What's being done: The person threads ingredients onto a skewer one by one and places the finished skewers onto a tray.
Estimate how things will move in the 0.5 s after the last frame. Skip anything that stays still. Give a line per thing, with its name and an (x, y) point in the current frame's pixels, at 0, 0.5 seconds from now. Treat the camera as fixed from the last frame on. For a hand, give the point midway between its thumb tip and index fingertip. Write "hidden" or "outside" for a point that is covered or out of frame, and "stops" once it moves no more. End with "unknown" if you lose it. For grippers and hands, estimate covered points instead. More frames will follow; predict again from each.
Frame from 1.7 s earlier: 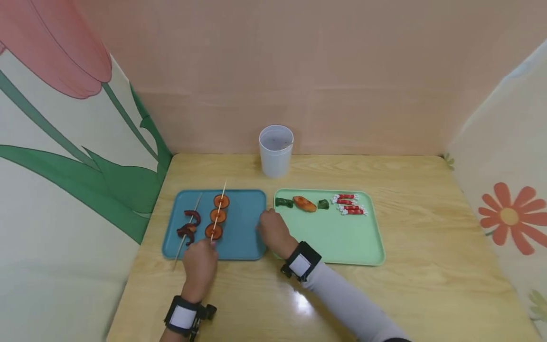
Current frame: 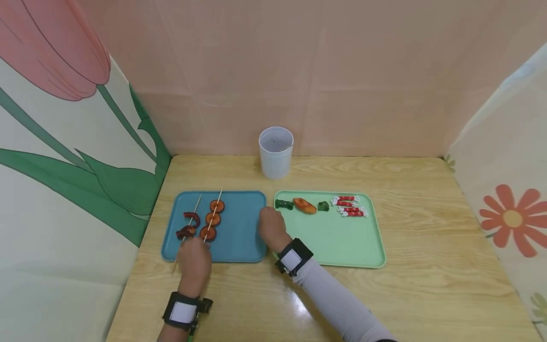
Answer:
skewer of three round orange slices: (213, 219) (218, 202)
left hand: (219, 244) (238, 208)

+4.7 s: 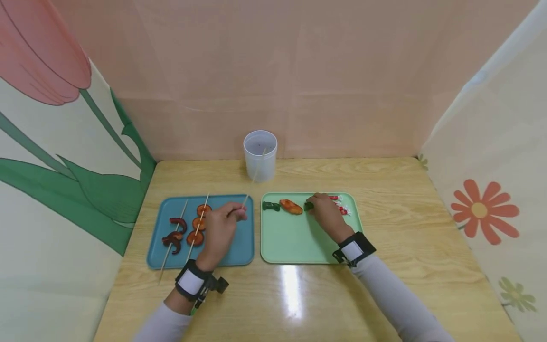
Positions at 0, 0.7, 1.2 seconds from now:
bamboo skewer: (252, 183) (256, 187) (266, 193)
small green pepper piece: (309, 205) (307, 197) (290, 164)
right hand: (323, 207) (318, 196) (304, 163)

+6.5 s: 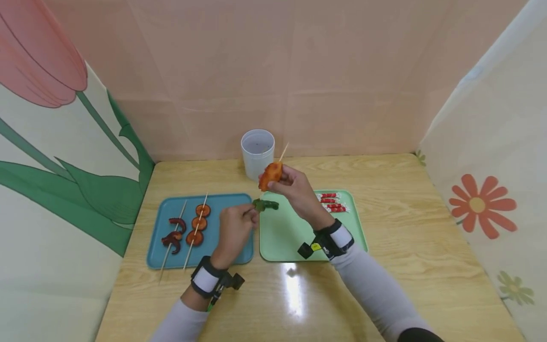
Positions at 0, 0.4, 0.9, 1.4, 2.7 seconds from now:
bamboo skewer: hidden (263, 192) (257, 191) (249, 198) (255, 197)
small green pepper piece: hidden (257, 207) (251, 204) (243, 212) (248, 211)
orange chicken wing: hidden (265, 186) (259, 184) (252, 192) (257, 193)
long green pepper piece: (270, 205) (270, 205) (270, 205) (267, 203) (277, 156)

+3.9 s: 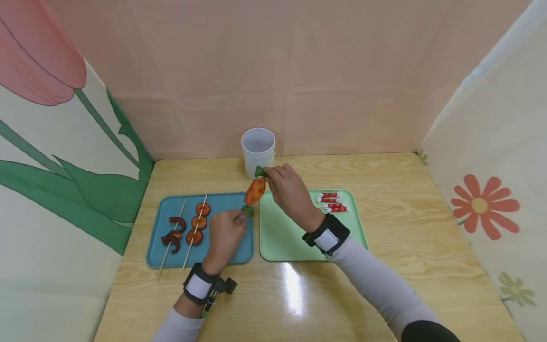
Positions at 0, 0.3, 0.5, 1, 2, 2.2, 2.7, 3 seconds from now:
bamboo skewer: hidden (245, 202) (234, 208) (220, 227) (219, 230) (219, 229) (218, 231) hidden
small green pepper piece: hidden (239, 216) (230, 222) (218, 237) (217, 238) (218, 238) (219, 239) hidden
orange chicken wing: hidden (246, 196) (236, 202) (221, 218) (220, 221) (220, 221) (221, 220) hidden
long green pepper piece: hidden (255, 179) (243, 185) (225, 205) (226, 207) (225, 207) (225, 207) hidden

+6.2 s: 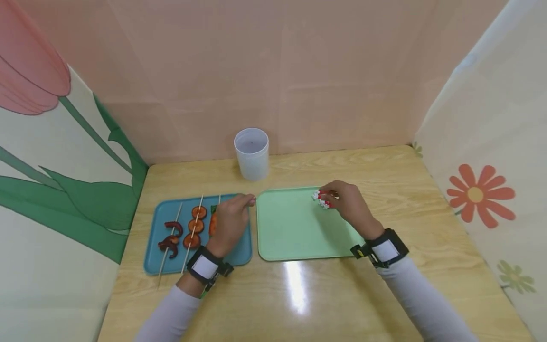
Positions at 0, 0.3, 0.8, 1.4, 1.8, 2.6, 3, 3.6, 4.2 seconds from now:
bamboo skewer: hidden (267, 196) (265, 195) (265, 200) (270, 204) (271, 202) (273, 201) (280, 191) (270, 188)
red and white wrapped candy: hidden (334, 205) (334, 207) (323, 185) (310, 169) (306, 169) (299, 173) (265, 204) (254, 209)

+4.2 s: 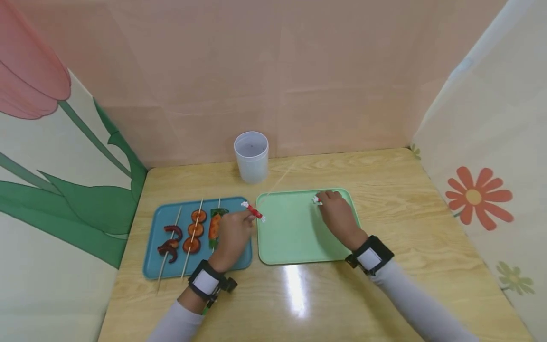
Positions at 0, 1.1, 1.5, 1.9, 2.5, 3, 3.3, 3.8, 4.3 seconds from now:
bamboo skewer: (270, 191) (266, 194) (275, 199) (276, 199) (277, 198) (279, 199) (273, 196) (265, 198) (265, 198)
red and white wrapped candy: hidden (319, 184) (306, 171) (303, 173) (278, 193) (268, 205) (265, 206) (257, 208) (257, 208)
right hand: (330, 199) (334, 188) (322, 175) (318, 178) (294, 197) (285, 210) (292, 207) (342, 198) (343, 203)

